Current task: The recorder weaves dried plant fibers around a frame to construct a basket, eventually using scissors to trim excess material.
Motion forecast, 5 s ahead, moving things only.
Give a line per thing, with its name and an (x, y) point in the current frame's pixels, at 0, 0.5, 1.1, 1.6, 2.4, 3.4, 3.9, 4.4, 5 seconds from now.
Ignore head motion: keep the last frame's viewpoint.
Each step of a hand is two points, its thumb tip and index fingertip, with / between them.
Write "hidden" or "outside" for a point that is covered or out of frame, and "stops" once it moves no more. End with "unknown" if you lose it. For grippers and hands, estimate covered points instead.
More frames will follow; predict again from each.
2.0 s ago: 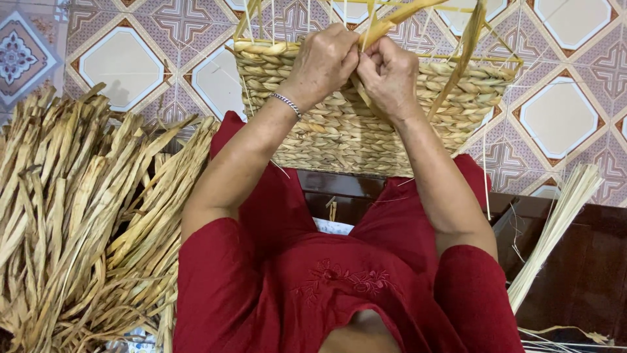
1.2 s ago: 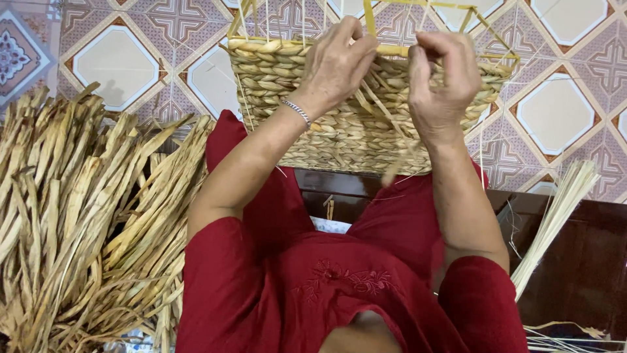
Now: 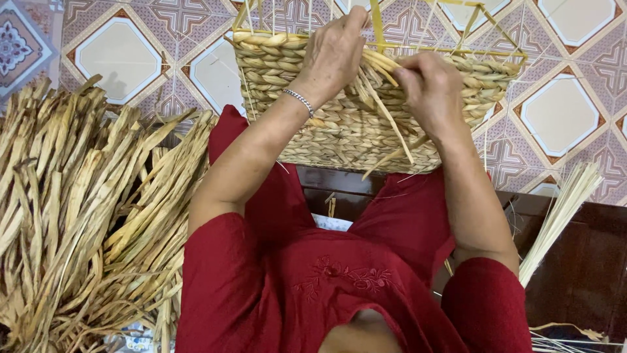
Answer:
golden dried fiber strand with curled tip: (390, 67) (429, 65) (416, 56) (379, 66) (379, 90) (376, 155) (375, 154) (379, 155) (382, 163)
tan dried fiber strand with split end: (384, 112) (383, 96) (407, 22) (386, 19) (435, 33) (380, 17) (357, 23) (391, 40) (385, 46)
left hand: (357, 36)/(356, 30) (365, 58)/(374, 46) (367, 55)/(363, 53) (366, 52)/(360, 37) (356, 64)/(365, 53) (369, 46)/(373, 20) (359, 50)/(366, 39) (357, 48)/(366, 39) (353, 57)/(362, 53)
right hand: (398, 68)/(407, 69) (386, 112)/(399, 82) (450, 69)/(442, 51) (379, 72)/(382, 62) (382, 52)/(380, 44) (371, 55)/(373, 53) (372, 78)/(367, 51) (367, 73)/(373, 56) (359, 83)/(368, 65)

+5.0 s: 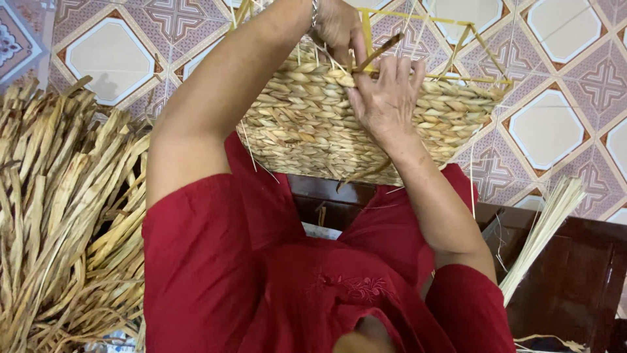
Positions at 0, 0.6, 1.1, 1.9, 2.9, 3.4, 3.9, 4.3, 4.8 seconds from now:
golden dried fiber strand with curled tip: (374, 170) (380, 91) (388, 93) (384, 120) stops
tan dried fiber strand with split end: (377, 53) (365, 66) (357, 65) (364, 51) (361, 52) (373, 69) (403, 80) (400, 69) (352, 58)
left hand: (345, 64)/(354, 60) (354, 65)/(345, 59) (346, 69)/(354, 65) (348, 59)/(341, 45) (354, 58)/(366, 38) (381, 61)/(382, 61) (382, 88)/(389, 80) (381, 80)/(379, 78) (346, 37)/(351, 50)
right hand: (350, 91)/(359, 74) (353, 84)/(380, 57) (365, 73)/(369, 70) (383, 40)/(380, 39) (387, 60)/(389, 55) (408, 56)/(415, 39) (412, 105)/(423, 108) (409, 106)/(418, 109) (422, 70)/(430, 56)

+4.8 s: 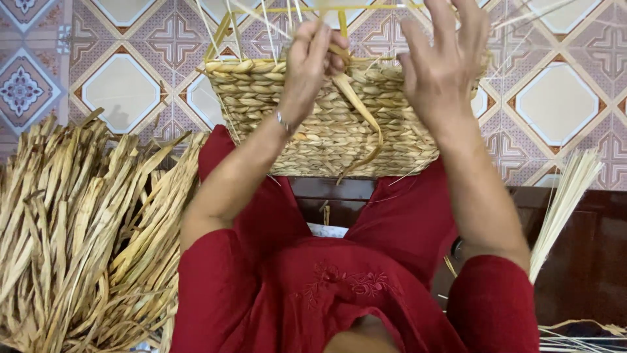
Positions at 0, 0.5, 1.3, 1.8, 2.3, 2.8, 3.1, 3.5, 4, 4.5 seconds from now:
golden dried fiber strand with curled tip: (366, 114) (366, 114) (355, 104) (484, 71) (438, 69) (382, 72) (387, 65) (383, 69) (414, 106) (398, 88)
tan dried fiber strand with split end: (338, 51) (368, 73) (396, 76) (386, 98) (365, 103) (363, 106) (360, 108) (379, 58) (392, 55) (383, 55)
left hand: (327, 31)/(335, 43) (375, 110)/(389, 97) (365, 44)/(359, 35) (358, 81)/(368, 62) (366, 61)/(363, 56) (356, 40)/(349, 39) (355, 30)/(365, 16) (357, 54)/(374, 45) (381, 68)/(371, 59) (365, 62)/(362, 65)
right hand: (401, 53)/(406, 37) (373, 81)/(372, 79) (366, 109)/(378, 105) (408, 42)/(408, 41) (405, 68)/(406, 68) (389, 72)/(397, 71) (366, 91)/(386, 79) (392, 76)/(388, 67) (407, 50)/(405, 49) (393, 50)/(408, 56)

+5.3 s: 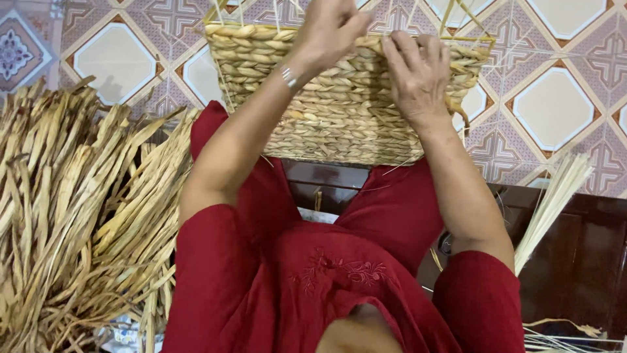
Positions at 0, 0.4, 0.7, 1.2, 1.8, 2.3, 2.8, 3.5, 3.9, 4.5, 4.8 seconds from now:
woven basket on yellow wire frame: (343, 94) (344, 95) (341, 99) (337, 99) (338, 94) (332, 91) (339, 91) (322, 93) (328, 92) (332, 94) (334, 96)
golden dried fiber strand with curled tip: (455, 106) (459, 110) (449, 111) (450, 113) (429, 75) (429, 75) (471, 106) (406, 78) (406, 78) (394, 72) (447, 105)
long pale dried fiber strand: hidden hidden (159, 156) (188, 152) (422, 117) (414, 34) (389, 47) (465, 78) (510, 69) (474, 85) (463, 80)
left hand: (363, 20)/(354, 30) (177, 125)/(174, 119) (170, 161)/(153, 154) (228, 126)/(229, 119) (374, 66)/(375, 53) (368, 32)/(366, 36) (380, 49)/(379, 25) (352, 23)/(350, 19) (362, 23)/(364, 19) (366, 48)/(362, 49) (368, 62)/(359, 63)
right hand: (397, 59)/(390, 43) (394, 62)/(388, 43) (387, 67)/(381, 47) (383, 72)/(378, 50) (540, 75)/(527, 73) (459, 50)/(453, 52) (401, 59)/(404, 48) (517, 106)/(511, 109) outside/(603, 85) (411, 54)/(420, 42) (382, 47)/(388, 45)

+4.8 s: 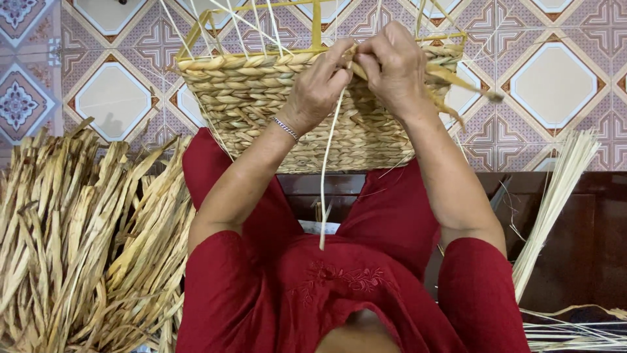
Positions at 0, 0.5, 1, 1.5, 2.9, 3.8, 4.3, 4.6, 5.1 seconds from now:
golden dried fiber strand with curled tip: (436, 100) (379, 76) (479, 46) (393, 46) hidden hidden hidden hidden hidden
long pale dried fiber strand: (446, 75) (449, 72) (388, 66) (396, 94) (396, 59) (406, 62) (446, 100) (432, 84) (410, 86)
left hand: (347, 70)/(339, 72) (351, 38)/outside (343, 58)/(368, 40) (366, 51)/(367, 40) (372, 45)/(386, 38) (365, 72)/(391, 41) (390, 64)/(389, 44) (379, 58)/(380, 41) (369, 61)/(368, 60)
right hand: (360, 53)/(365, 51) (376, 77)/(393, 74) (399, 47)/(409, 51) (409, 49)/(410, 55) (414, 70)/(415, 61) (404, 70)/(404, 49) (419, 50)/(425, 48) (417, 53)/(418, 52) (404, 47)/(420, 50)

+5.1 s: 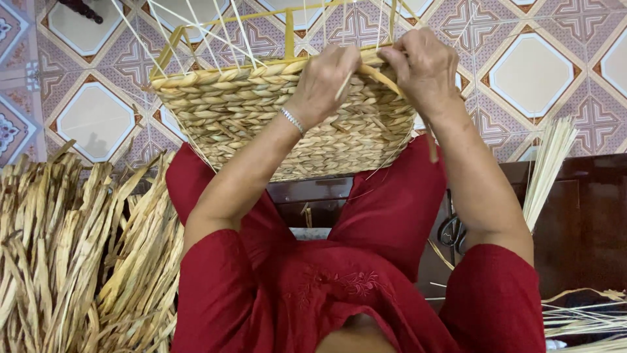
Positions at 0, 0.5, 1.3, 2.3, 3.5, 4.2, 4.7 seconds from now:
long pale dried fiber strand: (394, 86) (391, 70) (379, 82) (388, 58) (468, 75) (427, 71) (409, 45)
left hand: (352, 63)/(350, 62) (355, 38)/(354, 3) (379, 43)/(370, 26) (365, 66)/(386, 28) (375, 61)/(365, 57) (374, 38)/(381, 31) (371, 72)/(396, 39)
right hand: (385, 48)/(401, 50) (408, 63)/(422, 57) (397, 97)/(390, 87) (397, 68)/(408, 55) (387, 51)/(406, 53) (372, 91)/(387, 79) (419, 53)/(422, 54)

